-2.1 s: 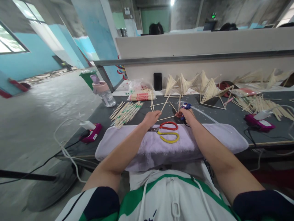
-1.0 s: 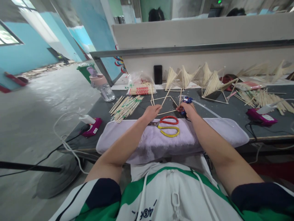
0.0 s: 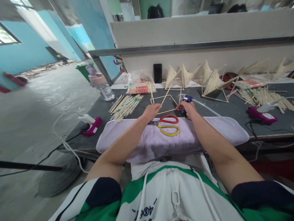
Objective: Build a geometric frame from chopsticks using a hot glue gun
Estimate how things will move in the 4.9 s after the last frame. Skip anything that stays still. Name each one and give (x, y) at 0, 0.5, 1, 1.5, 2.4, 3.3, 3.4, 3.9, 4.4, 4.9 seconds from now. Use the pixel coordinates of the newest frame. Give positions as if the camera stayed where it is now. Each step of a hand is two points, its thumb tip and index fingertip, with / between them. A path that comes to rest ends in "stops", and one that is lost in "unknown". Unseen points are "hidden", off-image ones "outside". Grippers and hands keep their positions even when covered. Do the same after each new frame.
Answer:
left hand: (160, 107)/(162, 109) (161, 107)/(162, 110) (161, 107)/(161, 110) (161, 107)/(162, 109) (160, 107)/(161, 110) (161, 107)/(162, 109) (161, 107)/(162, 110) (160, 107)/(161, 108) (154, 106)/(156, 106) (158, 112)/(157, 112)

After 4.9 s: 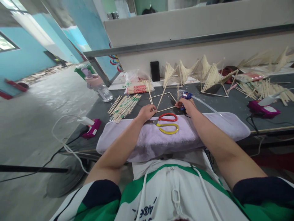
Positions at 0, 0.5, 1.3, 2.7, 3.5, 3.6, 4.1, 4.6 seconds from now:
left hand: (156, 111)/(156, 111) (157, 110)/(157, 110) (154, 108)/(153, 103) (147, 98)/(150, 97) (147, 97)/(146, 92) (146, 97)/(145, 92) (158, 106)/(162, 103) (158, 112)/(160, 111)
right hand: (178, 101)/(179, 101) (180, 100)/(181, 100) (181, 100)/(181, 100) (183, 98)/(184, 97) (177, 100)/(178, 99) (177, 100)/(178, 99) (178, 100)/(179, 99) (174, 102)/(175, 101)

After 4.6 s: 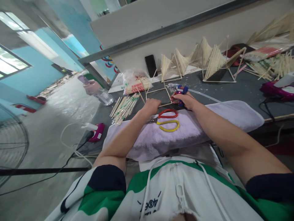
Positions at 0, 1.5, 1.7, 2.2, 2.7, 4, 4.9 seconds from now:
blue hot glue gun: (181, 90) (182, 90) (180, 91) (180, 92) (177, 93) (184, 100) (183, 98)
single wooden chopstick: hidden hidden (118, 104) (140, 101) (146, 99) (146, 102) (146, 102)
left hand: (158, 109)/(160, 108) (114, 104)/(111, 103) (117, 104)/(116, 103) (145, 104)/(145, 105) (155, 101)/(151, 101) (157, 100)/(155, 103) (157, 101)/(155, 103)
right hand: (173, 97)/(174, 95) (174, 98)/(175, 98) (173, 98)/(175, 98) (172, 101)/(173, 99) (171, 103)/(172, 101) (180, 106)/(183, 106) (181, 104)/(185, 105)

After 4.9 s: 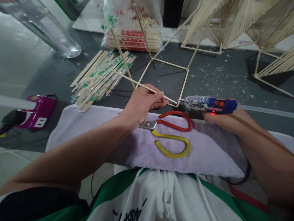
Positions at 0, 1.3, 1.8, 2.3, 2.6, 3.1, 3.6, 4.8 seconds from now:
blue hot glue gun: (213, 105) (202, 95) (201, 95) (199, 95) (199, 96) (200, 95) (191, 92) (192, 92)
single wooden chopstick: (144, 87) (143, 88) (146, 86) (150, 81) (153, 82) (156, 82) (149, 78) (150, 76)
left hand: (166, 92)/(160, 94) (168, 100)/(163, 98) (168, 98)/(163, 97) (171, 96)/(167, 98) (169, 96)/(167, 98) (170, 96)/(169, 99) (164, 92)/(160, 94) (162, 88)/(161, 93)
right hand: (205, 114)/(209, 115) (187, 107)/(183, 99) (187, 107)/(183, 100) (184, 106)/(182, 100) (185, 110)/(181, 100) (186, 109)/(183, 101) (178, 108)/(175, 102) (178, 102)/(177, 101)

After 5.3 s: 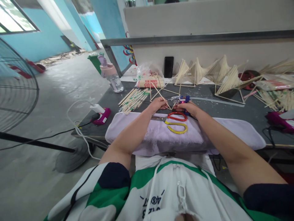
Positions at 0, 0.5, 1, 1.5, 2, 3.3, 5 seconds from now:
blue hot glue gun: (182, 100) (183, 100) (183, 100) (189, 104) (184, 107) (187, 105) (181, 99)
right hand: (177, 107)/(176, 106) (176, 107)/(176, 105) (177, 106)/(177, 106) (186, 109)/(188, 109) (184, 112)/(187, 112) (186, 111)/(189, 110) (178, 105)/(179, 106)

